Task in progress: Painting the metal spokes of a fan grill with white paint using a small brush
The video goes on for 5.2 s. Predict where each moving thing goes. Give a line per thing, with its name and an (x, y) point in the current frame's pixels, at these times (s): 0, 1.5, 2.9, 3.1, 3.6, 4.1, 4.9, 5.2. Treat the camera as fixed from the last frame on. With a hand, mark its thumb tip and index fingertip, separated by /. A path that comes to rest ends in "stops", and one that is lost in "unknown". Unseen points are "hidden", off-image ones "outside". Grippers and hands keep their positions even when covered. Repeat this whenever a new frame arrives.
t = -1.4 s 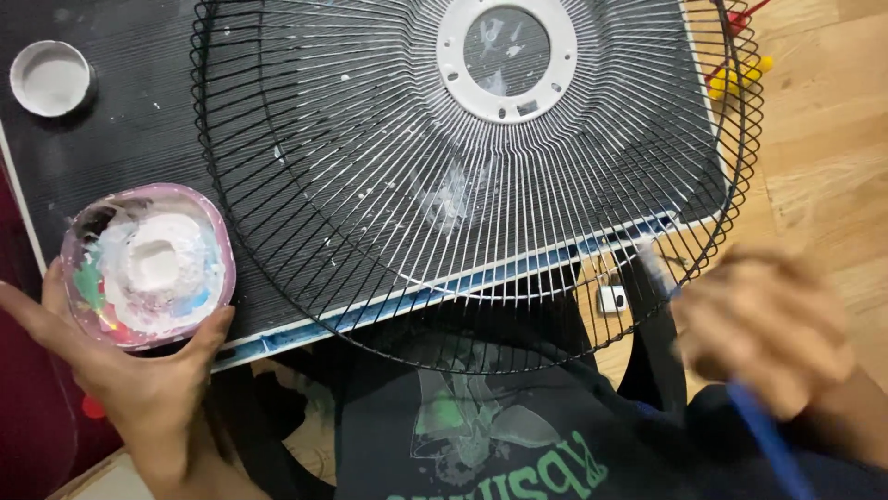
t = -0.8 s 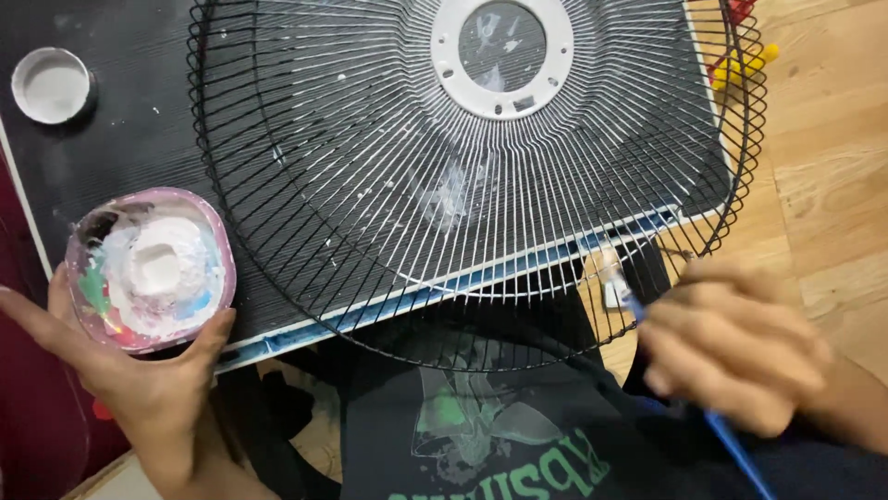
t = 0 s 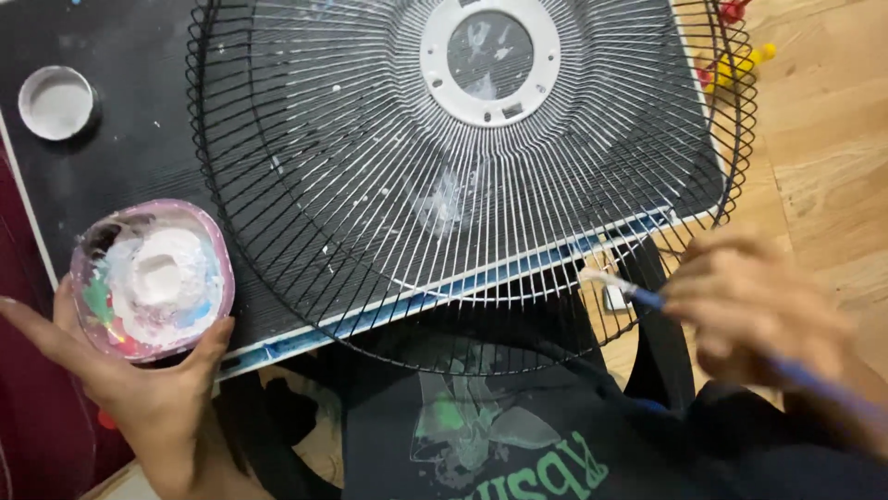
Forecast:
blue paintbrush: (735, 344) (775, 329) (742, 303) (742, 261) (756, 257) (775, 183) (729, 327) (781, 215)
right hand: (702, 355)/(661, 312) (722, 304)/(715, 290) (701, 289)/(682, 256) (717, 260)/(690, 254) (712, 238)/(676, 241) (735, 193)/(705, 203) (643, 291)/(625, 273) (742, 207)/(715, 208)

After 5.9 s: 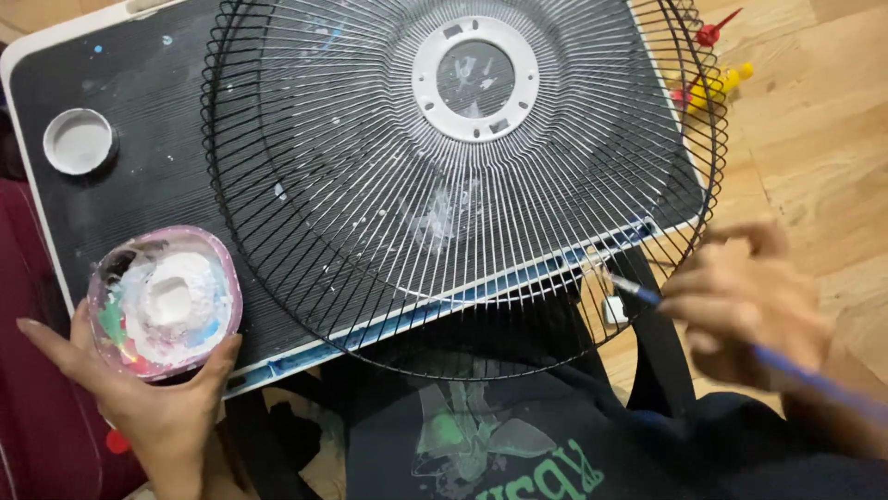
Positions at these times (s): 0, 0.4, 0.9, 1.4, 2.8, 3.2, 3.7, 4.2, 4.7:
pink paint bowl: (165, 301) (168, 300) (166, 300) (167, 300) (168, 294) (167, 293) (173, 282) stops
blue paintbrush: (749, 349) (762, 340) (750, 361) (747, 329) (683, 271) (720, 226) (719, 278) (675, 312) (775, 158)
left hand: (232, 329)/(25, 329) (235, 327)/(26, 329) (233, 330)/(27, 331) (234, 329)/(29, 331) (238, 322)/(25, 317) (236, 323)/(27, 314) (242, 311)/(33, 302) stops
right hand: (707, 311)/(683, 275) (715, 300)/(690, 291) (689, 334)/(661, 304) (722, 330)/(669, 291) (646, 224)/(623, 232) (669, 215)/(658, 216) (667, 250)/(646, 227) (625, 276)/(615, 262) (732, 149)/(692, 163)

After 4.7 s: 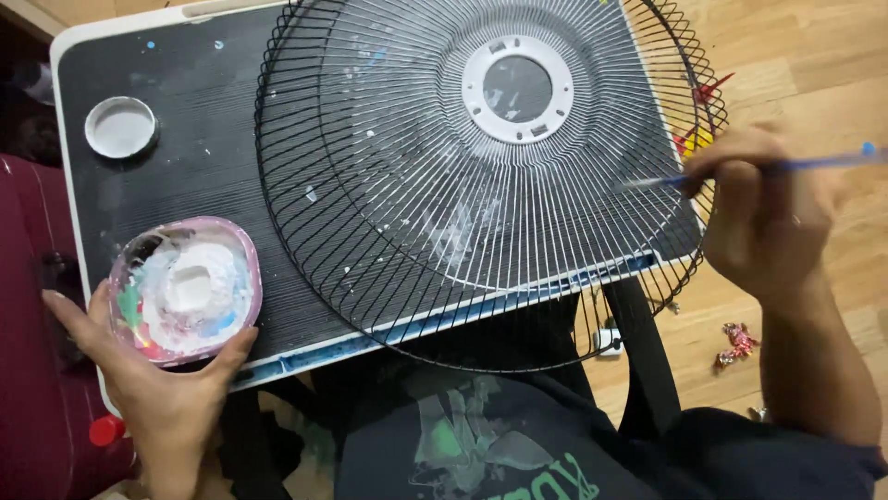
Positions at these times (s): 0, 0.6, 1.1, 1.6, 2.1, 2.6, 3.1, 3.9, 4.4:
pink paint bowl: (185, 290) (185, 288) (184, 287) (184, 286) (164, 307) (177, 310) (159, 318) (233, 367) (237, 373)
blue paintbrush: (763, 168) (751, 226) (755, 195) (751, 201) (723, 164) (777, 67) (730, 192) (416, 247) (296, 324)
round wire fan grill: (515, 99) (515, 99) (515, 99) (515, 99) (515, 99) (530, 84) (452, 117) (418, 143) (418, 143)
left hand: (249, 325)/(45, 299) (247, 323)/(46, 298) (247, 324)/(45, 296) (248, 323)/(42, 295) (238, 361)/outside (248, 367)/outside (236, 381)/outside (318, 451)/(61, 376) (337, 454)/(77, 380)
right hand: (727, 162)/(691, 176) (711, 214)/(684, 224) (705, 188)/(682, 207) (705, 194)/(699, 209) (695, 154)/(669, 173) (805, 50)/(793, 60) (756, 206)/(743, 181) (379, 271)/(355, 274) (234, 363)/(252, 358)

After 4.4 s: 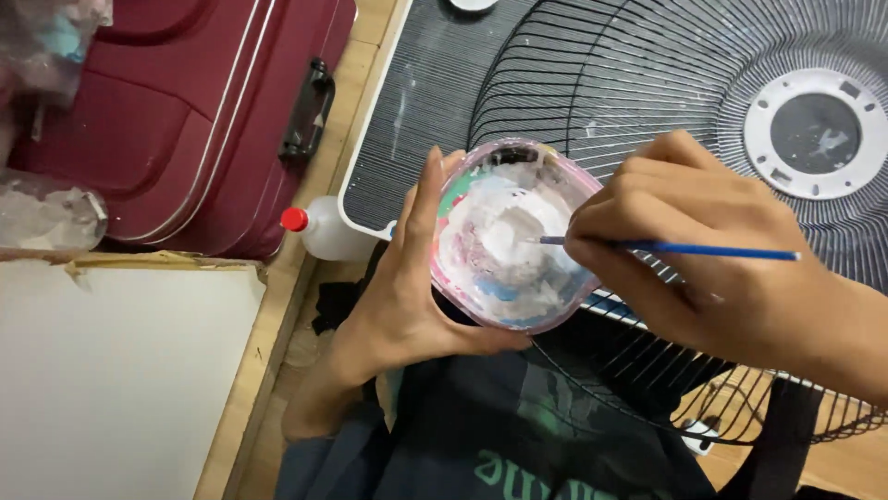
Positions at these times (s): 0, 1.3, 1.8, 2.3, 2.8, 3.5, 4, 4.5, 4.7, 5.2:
pink paint bowl: (513, 236) (494, 210) (481, 202) stops
blue paintbrush: (666, 247) outside outside outside outside outside outside outside outside (835, 497)
left hand: (523, 351)/(427, 159) (491, 297)/(413, 128) (479, 292)/(400, 126) (481, 285)/(395, 128) stops
right hand: (577, 238)/(590, 244) outside outside/(840, 368) (885, 349)/(854, 355) (835, 344)/(834, 355) outside (864, 391)/(842, 376) (853, 410)/(838, 389) (843, 405)/(831, 392) (765, 420)/(786, 406)

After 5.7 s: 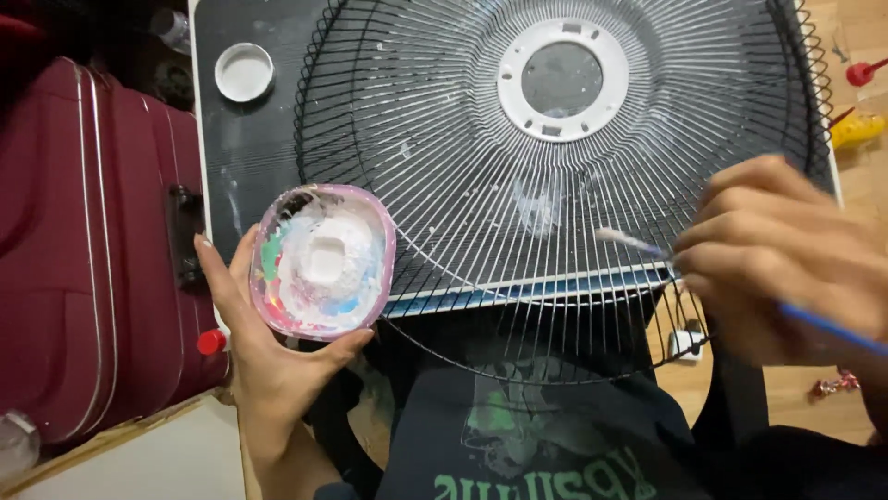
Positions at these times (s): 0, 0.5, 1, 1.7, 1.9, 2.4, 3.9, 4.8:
blue paintbrush: (756, 296) (766, 260) (769, 238) (785, 316) (797, 308) (795, 321) (781, 366) (785, 376)
left hand: (368, 330)/(192, 244) (365, 329)/(188, 245) (366, 329)/(189, 245) (362, 331)/(194, 248) (359, 333)/(193, 247) (357, 335)/(189, 247) (358, 335)/(192, 251) (352, 337)/(185, 252)
right hand: (672, 276)/(669, 267) (695, 250)/(689, 245) (730, 227)/(712, 232) (754, 322)/(719, 285) (769, 308)/(739, 292) (783, 324)/(739, 299) (736, 326)/(715, 281) (756, 338)/(729, 309)

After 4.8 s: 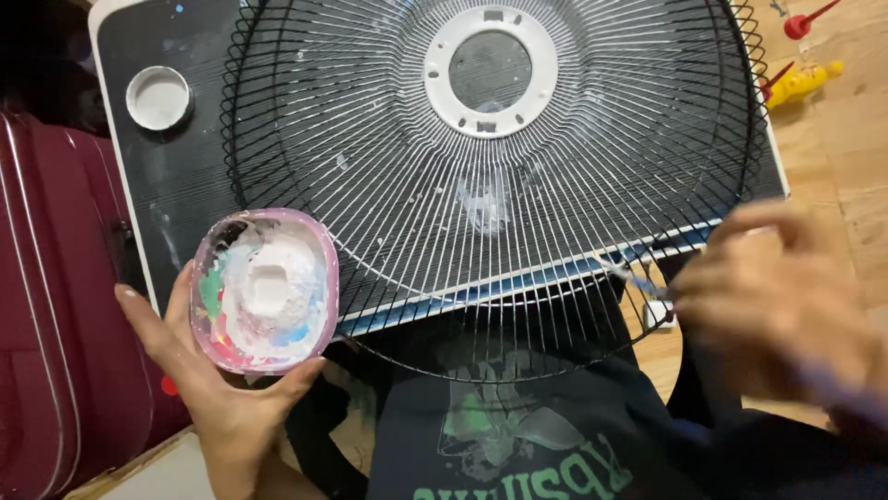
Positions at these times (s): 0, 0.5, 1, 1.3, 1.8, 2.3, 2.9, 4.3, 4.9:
blue paintbrush: (749, 344) (775, 221) (798, 172) (748, 228) (769, 144) (769, 138) (687, 238) (670, 222) (647, 214)
left hand: (317, 358)/(118, 295) (322, 360)/(125, 297) (322, 356)/(128, 293) (322, 358)/(125, 293) (322, 357)/(125, 294) (322, 355)/(125, 293) (322, 356)/(123, 294) (320, 355)/(117, 293) (340, 370)/(124, 298)
right hand: (718, 311)/(691, 284) (774, 219)/(723, 223) (755, 160)/(722, 198) (703, 206)/(683, 235) (721, 138)/(696, 163) (702, 115)/(682, 153) (616, 202)/(618, 220) (606, 204)/(601, 223) (605, 216)/(578, 232)

